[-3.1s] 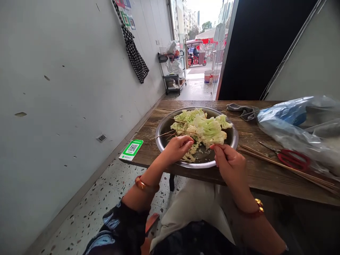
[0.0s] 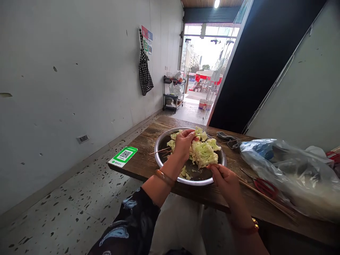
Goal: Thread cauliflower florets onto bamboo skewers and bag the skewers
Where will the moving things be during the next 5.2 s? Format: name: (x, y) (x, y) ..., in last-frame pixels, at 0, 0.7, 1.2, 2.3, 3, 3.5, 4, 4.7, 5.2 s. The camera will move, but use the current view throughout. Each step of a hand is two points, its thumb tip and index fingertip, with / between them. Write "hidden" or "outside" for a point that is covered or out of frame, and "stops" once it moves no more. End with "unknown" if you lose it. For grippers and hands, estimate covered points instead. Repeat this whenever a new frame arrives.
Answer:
left hand: (198, 132)/(195, 132) (195, 135)/(192, 135) (195, 136)/(194, 136) (201, 138)/(199, 136) (202, 141)/(201, 139) (199, 142)/(200, 140) (201, 141)/(199, 142) (201, 143)/(200, 144) (204, 144)/(202, 144)
right hand: (211, 167)/(206, 168) (212, 169)/(208, 168) (212, 169)/(209, 170) (214, 169)/(209, 170) (215, 172)/(211, 172) (215, 172)/(211, 173) (215, 173)/(212, 174) (214, 172)/(212, 176) (214, 170)/(211, 174)

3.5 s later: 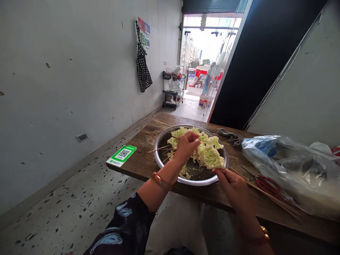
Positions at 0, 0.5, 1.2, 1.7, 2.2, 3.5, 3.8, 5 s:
bamboo skewer loaded with pale green leaves: (209, 156) (209, 156) (209, 157) (211, 153) (207, 150) (205, 149) (208, 143) (205, 139)
left hand: (200, 141)/(200, 139) (201, 140)/(199, 140) (201, 142)/(200, 142) (204, 143)/(202, 143) (203, 137)/(204, 141) (204, 136)/(204, 140) (199, 130)/(204, 131) (211, 142)/(204, 136)
right hand: (216, 171)/(212, 173) (216, 173)/(212, 174) (215, 172)/(213, 176) (215, 169)/(212, 173) (211, 166)/(208, 172) (207, 164)/(202, 168) (212, 159)/(204, 160) (208, 155)/(201, 154)

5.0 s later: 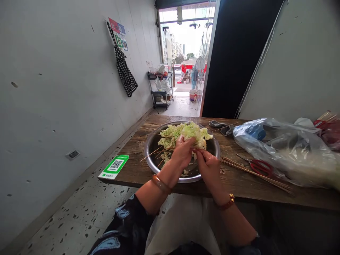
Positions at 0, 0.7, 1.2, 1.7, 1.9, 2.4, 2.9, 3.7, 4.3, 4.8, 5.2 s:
bamboo skewer loaded with pale green leaves: (193, 136) (193, 136) (191, 139) (191, 138) (190, 139) (191, 140) (191, 140) (191, 141) (193, 143) (197, 141) (211, 137)
left hand: (198, 138)/(192, 133) (191, 131)/(188, 129) (188, 132)/(181, 127) (190, 133)/(186, 128) (182, 127)/(182, 128) (185, 130)/(182, 134) (186, 130)/(184, 135) (185, 130)/(184, 134) (187, 130)/(185, 135) (186, 137)/(184, 133) (194, 168)/(193, 165)
right hand: (198, 152)/(192, 152) (197, 150)/(192, 151) (193, 153)/(191, 158) (194, 152)/(192, 158) (194, 153)/(191, 158) (194, 153)/(194, 161) (193, 153)/(194, 163) (194, 158)/(189, 158) (196, 157)/(191, 160) (202, 157)/(197, 159) (213, 155)/(210, 157)

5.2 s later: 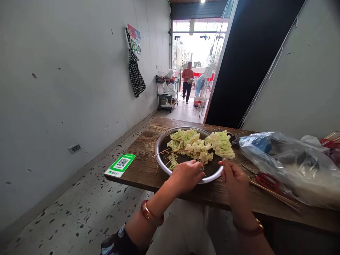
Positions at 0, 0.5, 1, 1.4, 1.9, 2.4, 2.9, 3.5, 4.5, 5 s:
bamboo skewer loaded with pale green leaves: (220, 144) (212, 134) (214, 141) stops
bundle of bamboo skewers: (268, 191) (268, 191) (268, 191) (268, 191) (268, 191) (273, 190) (282, 201) (267, 211) (282, 189) (280, 192)
single bamboo skewer: hidden hidden hidden hidden hidden hidden hidden hidden (213, 167) (221, 179)
left hand: (203, 174)/(202, 170) (206, 178)/(201, 178) (189, 157)/(193, 154) (174, 149)/(177, 145) (183, 151)/(183, 148) (184, 152)/(183, 150) (187, 153)/(185, 148) (240, 185)/(240, 184) (193, 155)/(191, 159) (215, 170)/(212, 178)
right hand: (225, 162)/(219, 164) (215, 142)/(214, 147) (226, 146)/(225, 148) (244, 174)/(242, 170) (242, 176)/(241, 169) (250, 179)/(249, 175) (266, 192)/(262, 190) (249, 200)/(246, 205) (257, 180)/(253, 173) (237, 185)/(229, 173)

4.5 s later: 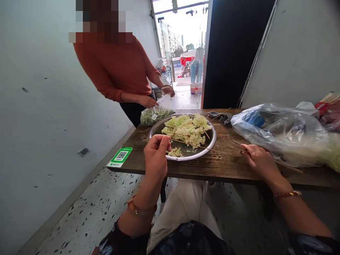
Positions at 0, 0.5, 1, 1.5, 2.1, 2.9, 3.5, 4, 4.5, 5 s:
single bamboo skewer: (189, 145) (198, 154) (193, 141) (193, 147) (193, 147) (196, 146) (199, 147) (198, 144) (198, 145) (199, 149)
small pale cabbage piece: hidden hidden hidden hidden hidden hidden hidden hidden (183, 152) (182, 143)
left hand: (168, 137)/(168, 141) (192, 148)/(191, 155) (183, 138)/(185, 141) (171, 150)/(173, 151) (176, 150)/(174, 153) (176, 146)/(175, 142) (179, 158)/(186, 154) unknown
right hand: (244, 153)/(241, 147) (214, 158)/(208, 149) (200, 145)/(197, 147) (199, 148)/(197, 152) (199, 151)/(197, 156) (198, 152)/(197, 156) (202, 151)/(200, 154) (200, 151)/(199, 154) (201, 150)/(199, 152) (200, 151)/(195, 152)

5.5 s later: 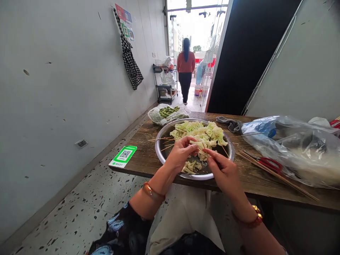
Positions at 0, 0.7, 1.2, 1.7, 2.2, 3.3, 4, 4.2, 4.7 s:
small pale cabbage piece: (199, 145) (204, 145) (202, 145) (202, 144) (210, 149) (208, 148) (214, 146) stops
left hand: (201, 145)/(197, 143) (200, 144)/(197, 145) (197, 143)/(194, 144) (199, 146)/(197, 147) (207, 151)/(203, 154) (205, 145)/(200, 154) (200, 163)/(197, 164) (196, 164)/(195, 167) (201, 159)/(203, 160)
right hand: (209, 159)/(203, 151) (207, 160)/(200, 150) (206, 161)/(199, 152) (206, 161)/(200, 155) (208, 157)/(202, 161) (205, 159)/(198, 156) (216, 154)/(209, 151) (214, 156)/(207, 152) (215, 156)/(208, 154)

